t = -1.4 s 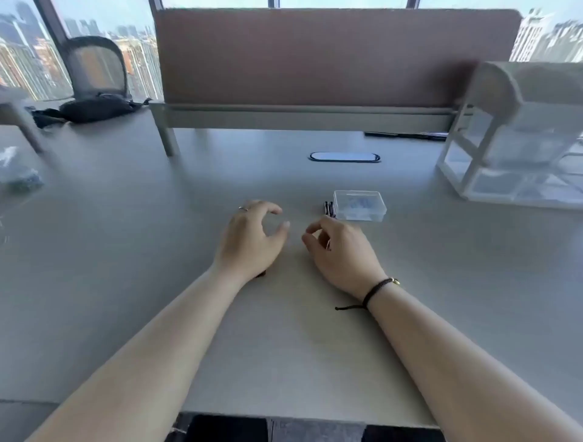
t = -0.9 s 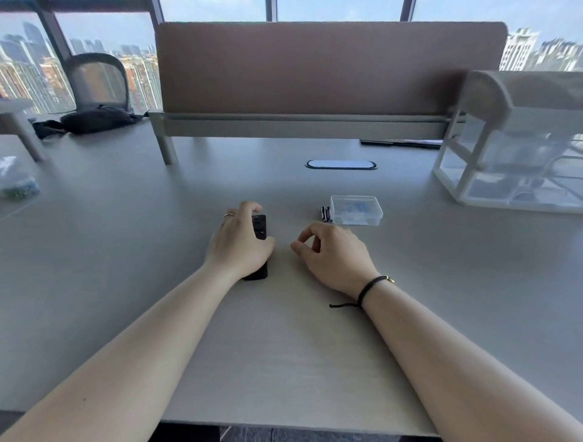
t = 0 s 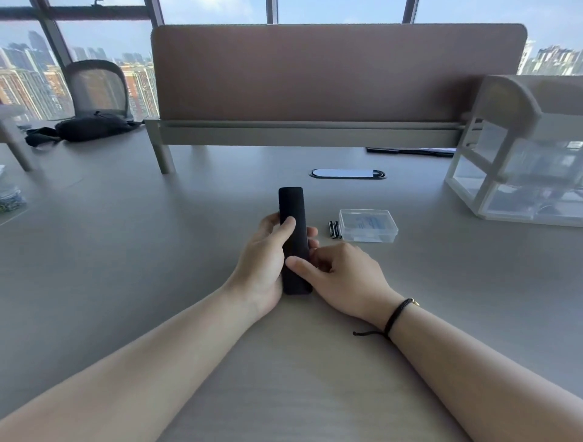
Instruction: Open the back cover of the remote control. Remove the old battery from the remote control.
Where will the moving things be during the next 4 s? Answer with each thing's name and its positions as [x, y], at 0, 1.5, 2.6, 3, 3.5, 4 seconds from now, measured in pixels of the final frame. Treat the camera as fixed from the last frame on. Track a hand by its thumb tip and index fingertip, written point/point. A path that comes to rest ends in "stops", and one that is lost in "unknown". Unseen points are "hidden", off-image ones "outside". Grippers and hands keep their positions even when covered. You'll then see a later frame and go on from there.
black remote control: [294, 241] [304, 234] [293, 232] [281, 222] [258, 209] [247, 195]
black battery cover: [297, 277] [307, 268] [315, 260] [308, 254] [298, 261] [275, 257]
left hand: [293, 219]/[302, 217] [305, 210]/[336, 241] [306, 212]/[321, 228] [297, 211]/[309, 226] [273, 204]/[279, 215] [257, 191]/[260, 203]
right hand: [291, 258]/[325, 283] [301, 237]/[309, 283] [306, 233]/[301, 267] [306, 236]/[304, 252] [290, 286]/[298, 265] [287, 287]/[289, 269]

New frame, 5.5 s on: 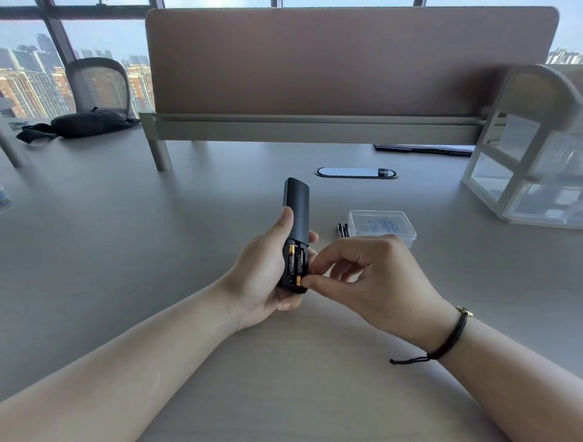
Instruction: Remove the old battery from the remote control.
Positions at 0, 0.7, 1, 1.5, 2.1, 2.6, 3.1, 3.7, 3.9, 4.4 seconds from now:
black remote control: [295, 235] [295, 236] [298, 236] [294, 236] [287, 229] [262, 217] [278, 221] [304, 231] stops
black and gold battery: [301, 267] [299, 266] [299, 264] [300, 260] [301, 258] [327, 271] [321, 266] hidden hidden hidden
black and gold battery: [292, 261] [293, 260] [294, 260] [291, 259] [290, 259] [270, 246] [278, 252] [304, 262] stops
left hand: [290, 209]/[321, 241] [294, 215]/[316, 239] [296, 219]/[315, 238] [294, 219]/[317, 237] [296, 219]/[310, 227] [271, 211]/[283, 213] [274, 208]/[301, 220] [305, 211]/[335, 240] [305, 215]/[333, 244] [310, 223]/[331, 247]
right hand: [306, 280]/[312, 276] [310, 273]/[312, 279] [318, 274]/[319, 282] [320, 272]/[320, 278] [311, 275]/[310, 274] [334, 277]/[341, 281] [322, 267]/[336, 266] [304, 275]/[308, 253] [306, 276]/[309, 255] [305, 273]/[307, 260]

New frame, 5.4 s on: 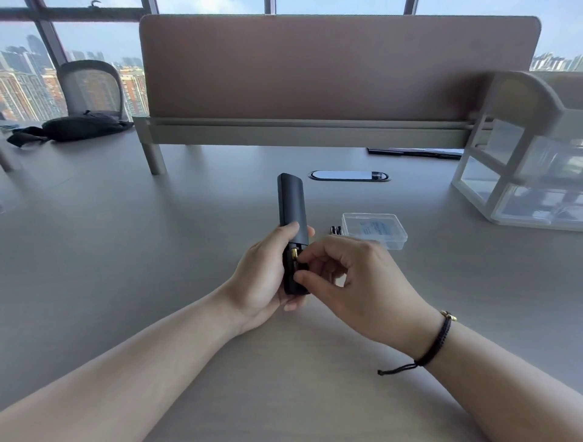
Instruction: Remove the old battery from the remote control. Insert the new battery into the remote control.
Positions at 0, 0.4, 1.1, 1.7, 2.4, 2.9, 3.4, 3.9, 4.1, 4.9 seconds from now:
black remote control: [294, 234] [293, 237] [291, 236] [295, 234] [296, 230] [300, 235] [300, 234] [274, 224] [275, 224] [269, 224]
black and gold battery: [295, 263] [292, 264] [290, 262] [294, 264] [290, 266] [294, 274] [298, 270] [342, 267] [335, 277] [328, 278]
left hand: [297, 224]/[317, 238] [293, 226]/[316, 239] [292, 224]/[313, 240] [293, 217]/[314, 251] [292, 216]/[314, 250] [298, 219]/[319, 269] [296, 218]/[317, 255] [268, 206]/[295, 230] [270, 207]/[296, 230] [260, 200]/[290, 226]
right hand: [300, 276]/[302, 267] [306, 273]/[304, 278] [302, 274]/[304, 280] [304, 277]/[296, 267] [297, 263]/[295, 253] [301, 254]/[300, 263] [304, 250]/[315, 262] [340, 247]/[344, 255] [327, 253]/[330, 262] [305, 297]/[311, 271]

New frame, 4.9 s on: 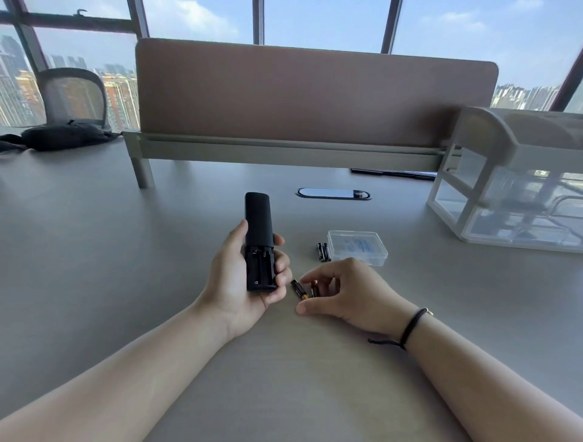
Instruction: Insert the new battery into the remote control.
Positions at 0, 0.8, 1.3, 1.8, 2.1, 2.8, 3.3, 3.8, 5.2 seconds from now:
black remote control: [261, 242] [259, 241] [259, 240] [258, 240] [261, 242] [264, 244] [279, 250] stops
black and purple battery: [321, 252] [320, 247] [320, 249] [308, 198] [328, 245] [318, 261] [282, 274] [281, 271] [275, 278]
black and purple battery: [326, 252] [325, 246] [324, 247] [336, 250] [346, 252] [330, 271] [313, 262] [313, 263] [327, 261]
left hand: [252, 220]/[281, 245] [249, 217]/[279, 248] [248, 217]/[279, 249] [250, 218]/[277, 249] [255, 221]/[281, 251] [258, 219]/[284, 251] [273, 226]/[301, 269] [271, 224]/[313, 270] [293, 260]/[302, 258]
right hand: [294, 312]/[299, 286] [317, 265]/[313, 243] [317, 263]/[323, 249] [310, 200]/[308, 193] [324, 240]/[313, 233] [309, 250]/[303, 250] [288, 250]/[301, 255] [285, 254]/[298, 259] [287, 266]/[297, 263]

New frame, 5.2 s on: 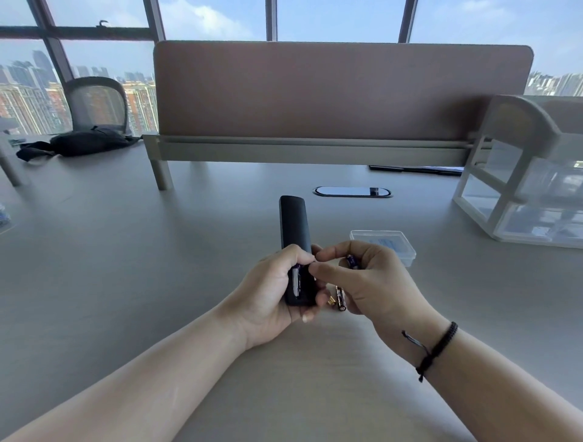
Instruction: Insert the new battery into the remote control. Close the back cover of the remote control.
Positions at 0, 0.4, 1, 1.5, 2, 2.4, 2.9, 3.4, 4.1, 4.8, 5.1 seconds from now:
black remote control: [297, 250] [301, 250] [297, 253] [299, 253] [295, 253] [297, 252] [298, 250] [245, 235] [245, 231] [266, 228] [279, 227]
black battery cover: hidden hidden hidden hidden hidden hidden hidden [283, 285] [289, 256] [307, 265] [313, 261]
black and purple battery: [296, 280] [300, 286] [293, 280] [298, 281] [294, 279] [295, 281] [294, 282] [248, 261] [252, 258] [283, 245] hidden
black and purple battery: [352, 262] [352, 249] [352, 230] [328, 258] [307, 279] [306, 280] [305, 279] [258, 258] [261, 254] [289, 240] hidden
left hand: [315, 262]/[324, 260] [319, 274]/[326, 252] [304, 233]/[317, 253] [299, 226]/[323, 263] [291, 225]/[322, 255] [299, 227]/[330, 258] [298, 228]/[331, 261] [230, 213]/[266, 237] [232, 210]/[267, 234] [262, 208]/[296, 227] [286, 218]/[311, 236]
right hand: [309, 267]/[319, 265] [338, 235]/[331, 249] [345, 232]/[341, 232] [325, 245]/[327, 247] [304, 299]/[308, 289] [299, 303]/[311, 276] [299, 299]/[325, 259] [315, 263]/[320, 248] [289, 263]/[284, 264] [313, 269]/[318, 267] [318, 260]/[324, 261]

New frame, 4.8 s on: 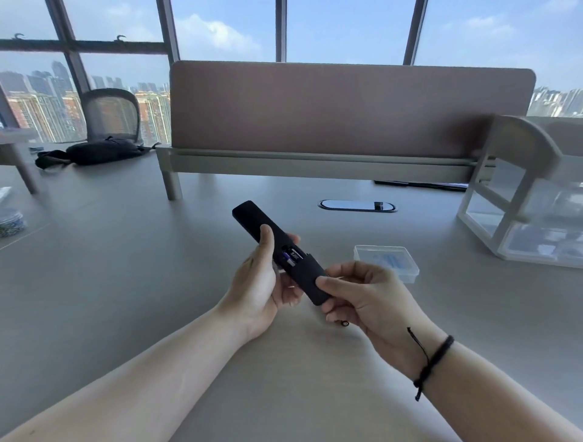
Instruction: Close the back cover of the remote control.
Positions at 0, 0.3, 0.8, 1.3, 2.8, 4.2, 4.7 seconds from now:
black remote control: [272, 242] [286, 242] [286, 250] [293, 259] [309, 252] [327, 295] [327, 299]
black battery cover: [312, 280] [318, 276] [315, 281] [297, 293] [305, 287] hidden hidden
left hand: [269, 223]/[302, 242] [293, 233]/[316, 251] [317, 261]/[321, 254] [313, 255]/[312, 269] [303, 246]/[330, 270] [336, 276]/[346, 293] [332, 278]/[349, 296]
right hand: [318, 284]/[322, 282] [323, 275]/[329, 276] [321, 274]/[333, 279] [301, 318]/[313, 290] [305, 312]/[303, 289] [335, 266]/[329, 275] [333, 267]/[327, 280]

